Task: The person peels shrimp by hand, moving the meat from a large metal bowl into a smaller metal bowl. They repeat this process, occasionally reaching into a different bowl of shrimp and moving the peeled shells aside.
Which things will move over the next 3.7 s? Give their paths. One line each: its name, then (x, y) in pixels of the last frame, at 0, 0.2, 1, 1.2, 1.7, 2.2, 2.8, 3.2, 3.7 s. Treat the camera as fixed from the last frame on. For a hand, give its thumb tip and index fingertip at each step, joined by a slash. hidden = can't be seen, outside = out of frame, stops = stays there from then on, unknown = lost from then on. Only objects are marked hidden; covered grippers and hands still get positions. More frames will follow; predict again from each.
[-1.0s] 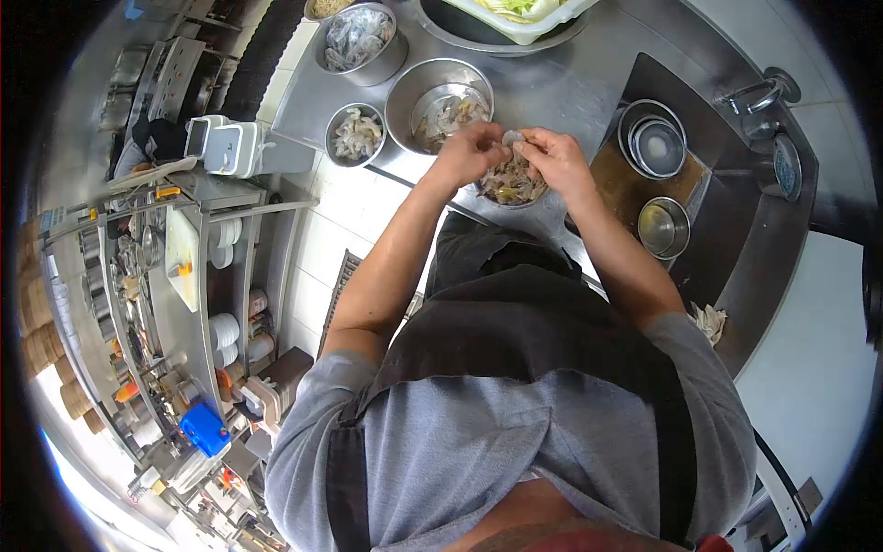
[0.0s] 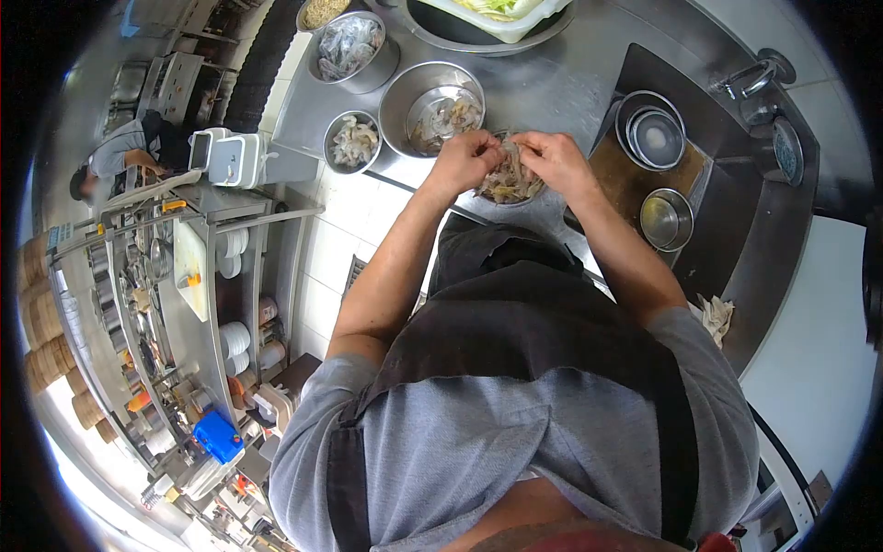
raw grey shrimp: (505, 144) (503, 142) (491, 149) (493, 152) (506, 157) (392, 117) hidden hidden hidden
left hand: (497, 154)/(494, 154) (499, 152)/(497, 152) (490, 152)/(486, 150) (498, 167)/(491, 161) (502, 163)/(498, 169) (389, 122)/(393, 125) (338, 162)/(331, 157) (374, 235)/(371, 228) (385, 285)/(387, 281)
right hand: (521, 153)/(512, 144) (526, 148)/(516, 140) (529, 156)/(529, 149) (529, 159)/(529, 152) (516, 167)/(517, 154) (514, 167)/(508, 156) (562, 148)/(557, 137) (550, 170)/(552, 175) (565, 154)/(574, 157)

